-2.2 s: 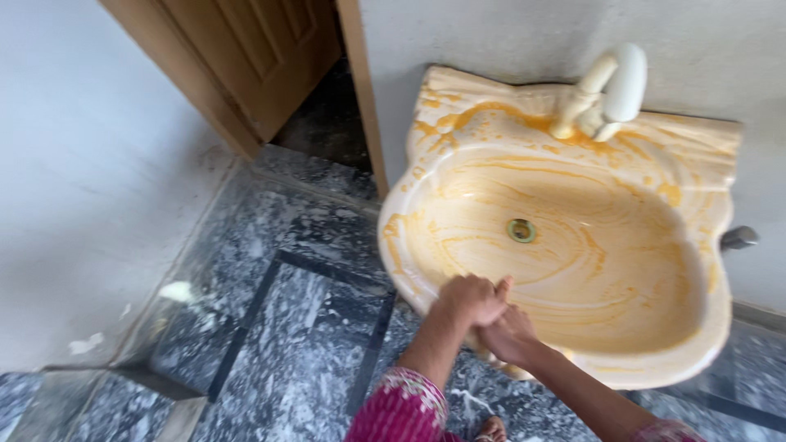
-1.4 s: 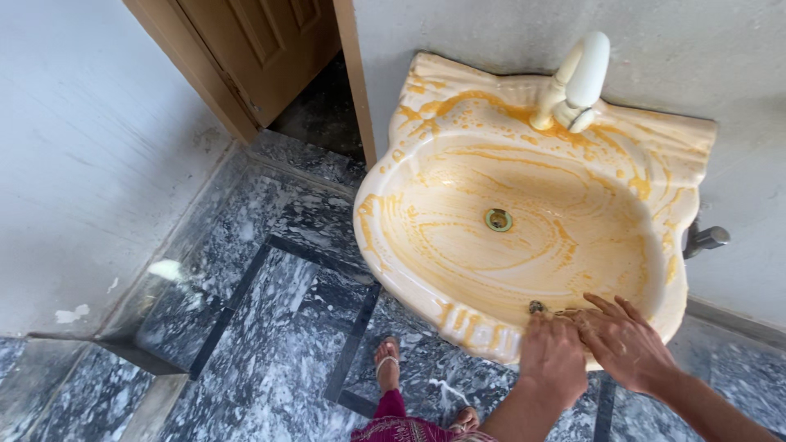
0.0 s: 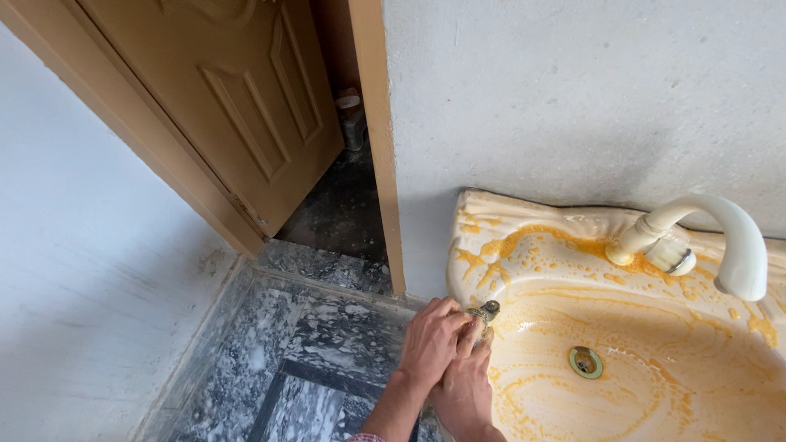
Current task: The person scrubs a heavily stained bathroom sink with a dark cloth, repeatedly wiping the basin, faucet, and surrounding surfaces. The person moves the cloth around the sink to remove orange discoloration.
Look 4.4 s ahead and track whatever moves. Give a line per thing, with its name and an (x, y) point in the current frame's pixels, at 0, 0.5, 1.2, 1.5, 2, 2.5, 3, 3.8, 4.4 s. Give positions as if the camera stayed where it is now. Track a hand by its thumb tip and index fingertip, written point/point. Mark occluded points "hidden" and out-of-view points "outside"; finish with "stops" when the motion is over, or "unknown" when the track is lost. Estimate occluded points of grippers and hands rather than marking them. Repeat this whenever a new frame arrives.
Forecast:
dark scrubbing cloth: (480, 318) (467, 379) (475, 235) (582, 248) (527, 231) (606, 268) (777, 273) (737, 248) (718, 253)
left hand: (465, 321)/(467, 314) (452, 399)/(455, 393) (507, 279)/(485, 262) (613, 289)/(575, 284) (501, 288)/(504, 243) (622, 312)/(614, 266) (737, 327)/(744, 278) (740, 306)/(711, 260) (720, 306)/(693, 273)
right hand: (431, 364)/(474, 314) (456, 420)/(470, 386) (488, 262)/(480, 224) (584, 288)/(588, 254) (516, 274)/(507, 234) (624, 316)/(613, 277) (744, 319)/(740, 272) (744, 289)/(720, 257) (714, 304)/(690, 253)

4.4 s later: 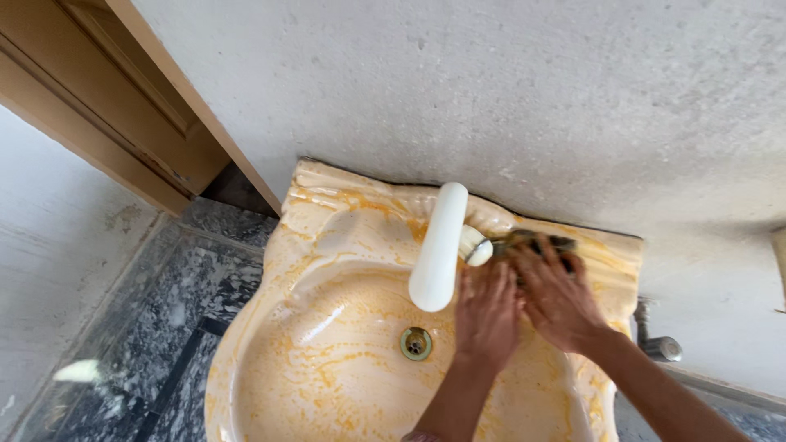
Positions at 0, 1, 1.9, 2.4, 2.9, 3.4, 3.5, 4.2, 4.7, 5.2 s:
dark scrubbing cloth: (534, 248) (350, 221) (328, 212) (297, 271) (414, 253) (387, 242) (389, 241) (561, 271) (437, 266) (453, 293)
left hand: (523, 301)/(510, 267) (304, 248)/(317, 248) (288, 231)/(304, 211) (277, 314)/(280, 286) (413, 290)/(407, 250) (358, 257)/(358, 243) (371, 272)/(371, 248) (544, 334)/(548, 287) (425, 296)/(420, 273) (448, 289)/(445, 271)
right hand: (522, 299)/(510, 246) (350, 253)/(335, 216) (295, 236)/(308, 213) (288, 306)/(274, 270) (398, 289)/(407, 252) (385, 267)/(363, 243) (407, 273)/(378, 249) (553, 311)/(553, 271) (454, 320)/(430, 282) (477, 316)/(458, 300)

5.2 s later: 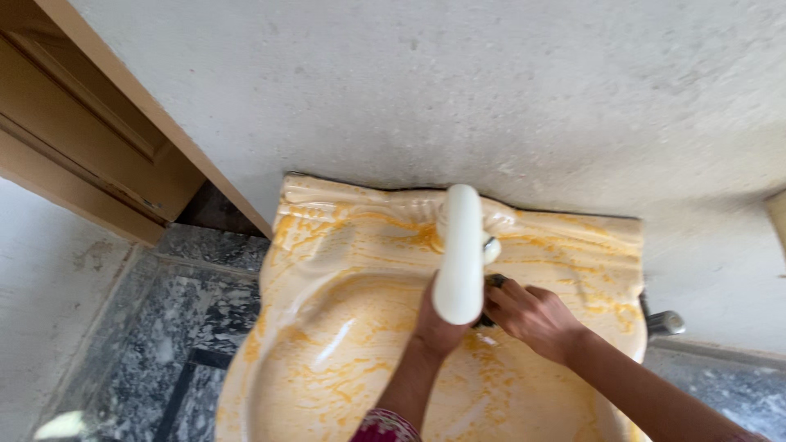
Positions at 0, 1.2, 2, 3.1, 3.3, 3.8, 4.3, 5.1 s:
dark scrubbing cloth: (489, 298) (390, 305) (460, 311) (338, 348) (389, 435) outside outside outside
left hand: (485, 296)/(478, 277) (362, 317)/(363, 314) (325, 296)/(322, 298) (300, 343)/(320, 323) (313, 365)/(328, 358) (336, 419)/(353, 407) outside outside
right hand: (516, 319)/(494, 305) (406, 315)/(402, 305) (437, 303)/(461, 292) (315, 393)/(320, 367) outside (330, 421)/(330, 422) outside outside

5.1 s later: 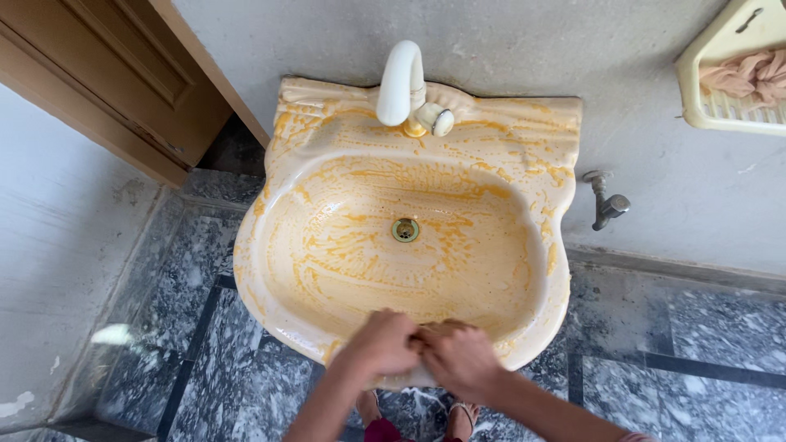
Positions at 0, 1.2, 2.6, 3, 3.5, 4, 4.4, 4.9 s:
dark scrubbing cloth: (421, 338) (530, 243) (439, 307) (457, 227) (362, 281) (412, 266) (442, 261) (367, 239)
left hand: (412, 346)/(408, 348) (574, 296)/(533, 261) (452, 320)/(439, 301) (495, 272)/(478, 257) (387, 309)/(382, 290) (419, 314)/(414, 281) (427, 297)/(425, 277) (382, 277)/(376, 255)
right hand: (429, 346)/(423, 344) (538, 242)/(528, 237) (457, 334)/(442, 306) (483, 247)/(453, 209) (374, 316)/(370, 270) (418, 284)/(416, 268) (453, 272)/(444, 246) (376, 260)/(357, 237)

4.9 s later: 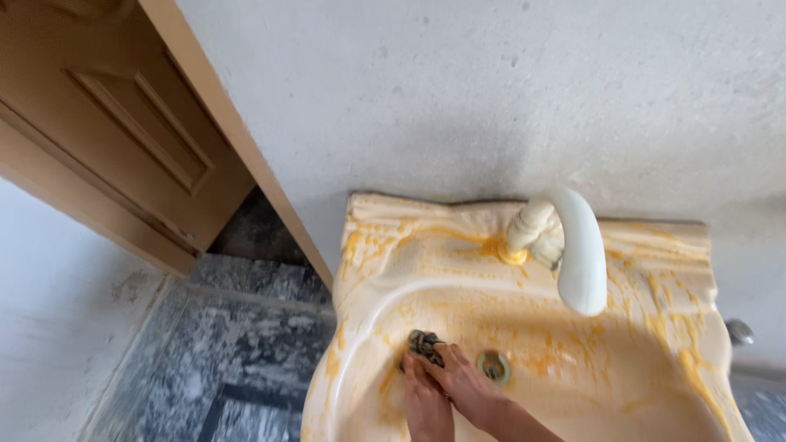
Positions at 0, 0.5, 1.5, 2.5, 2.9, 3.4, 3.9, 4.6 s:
dark scrubbing cloth: (425, 347) (476, 329) (549, 319) (551, 260) (421, 230) (365, 234) (509, 254) (595, 246)
left hand: (442, 394)/(431, 363) (483, 370)/(478, 346) (534, 349)/(547, 308) (547, 306)/(560, 266) (383, 235)/(402, 203) (388, 262)/(376, 236) (511, 290)/(495, 255) (599, 299)/(581, 241)
right hand: (444, 383)/(420, 353) (493, 359)/(487, 326) (555, 315)/(562, 309) (589, 290)/(605, 288) (444, 239)/(419, 211) (375, 271)/(375, 230) (514, 306)/(511, 269) (613, 267)/(591, 235)

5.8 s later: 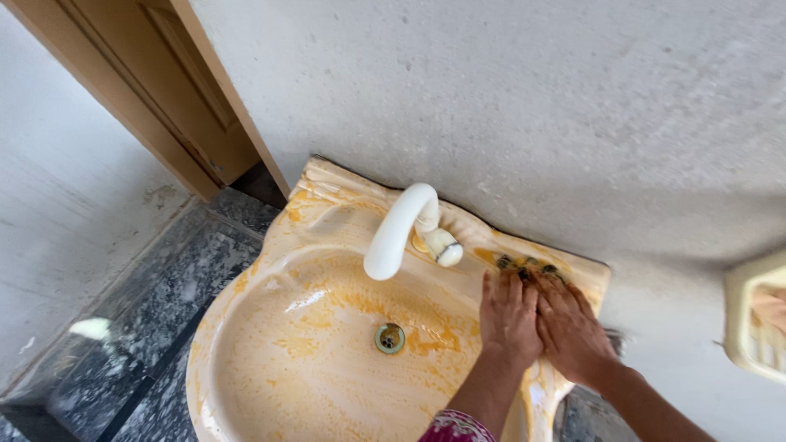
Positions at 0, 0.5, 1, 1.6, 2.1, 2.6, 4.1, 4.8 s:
dark scrubbing cloth: (526, 269) outside outside outside (309, 419) (260, 357) (234, 292) (284, 252)
left hand: (534, 337)/(528, 285) outside outside/(309, 432) outside (278, 437)/(287, 422) (231, 374)/(253, 357) (193, 299)/(212, 288) (258, 299)/(268, 269)
right hand: (535, 331)/(533, 290) outside outside outside (322, 433)/(336, 404) (253, 391)/(283, 363) (213, 312)/(253, 285) (280, 272)/(279, 254)

